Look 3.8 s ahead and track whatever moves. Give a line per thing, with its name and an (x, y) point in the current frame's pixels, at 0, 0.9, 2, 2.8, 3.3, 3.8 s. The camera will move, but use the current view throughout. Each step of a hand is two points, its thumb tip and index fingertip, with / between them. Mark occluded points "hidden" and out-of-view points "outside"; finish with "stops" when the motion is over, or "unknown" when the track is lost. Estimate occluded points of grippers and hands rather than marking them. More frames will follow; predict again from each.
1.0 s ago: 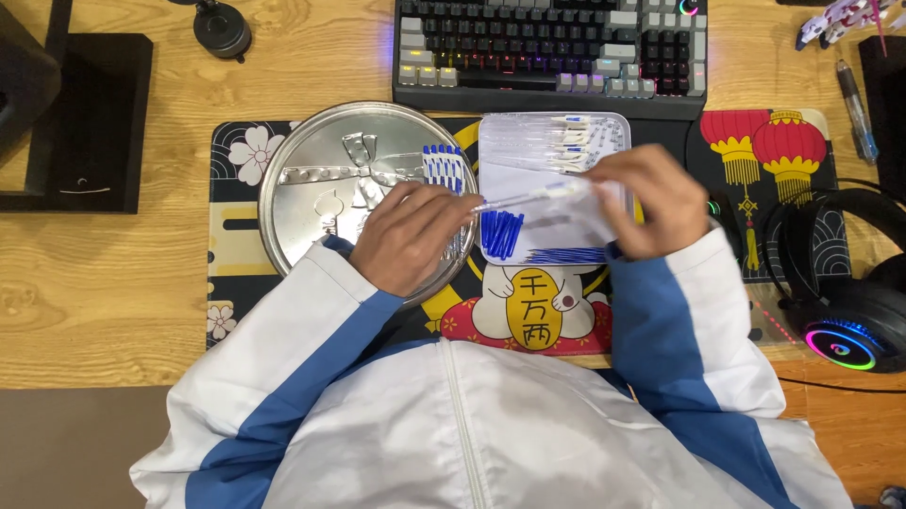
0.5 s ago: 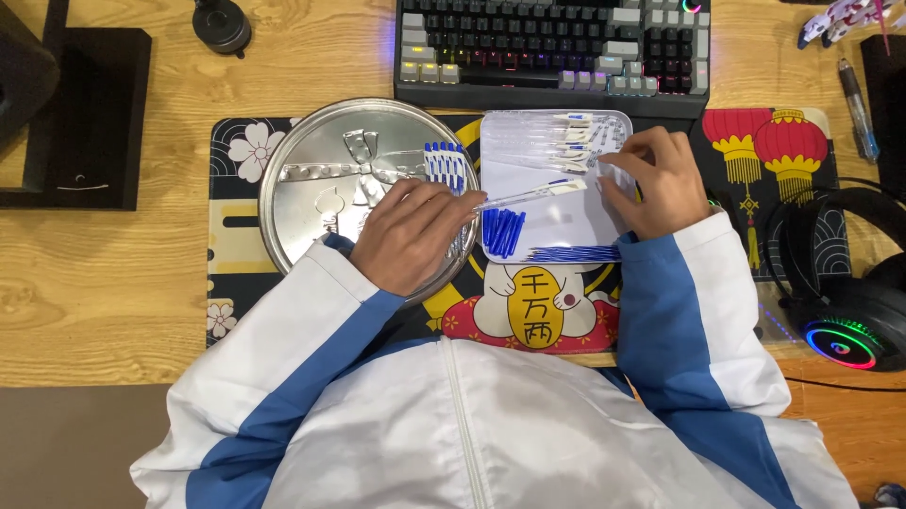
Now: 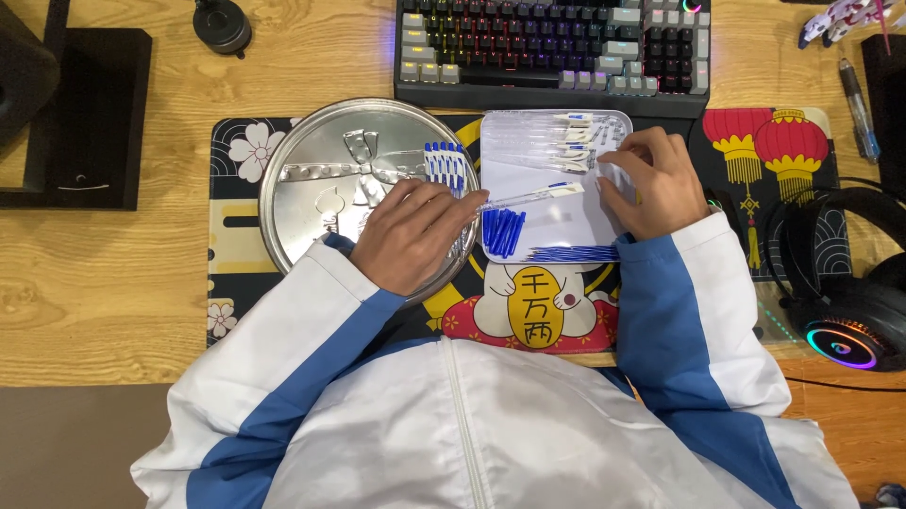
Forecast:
right hand: (604, 174)/(605, 161) (600, 186)/(609, 182) (597, 187)/(581, 178) (619, 188)/(600, 184) (596, 206)/(584, 192) (574, 247)/(573, 225)

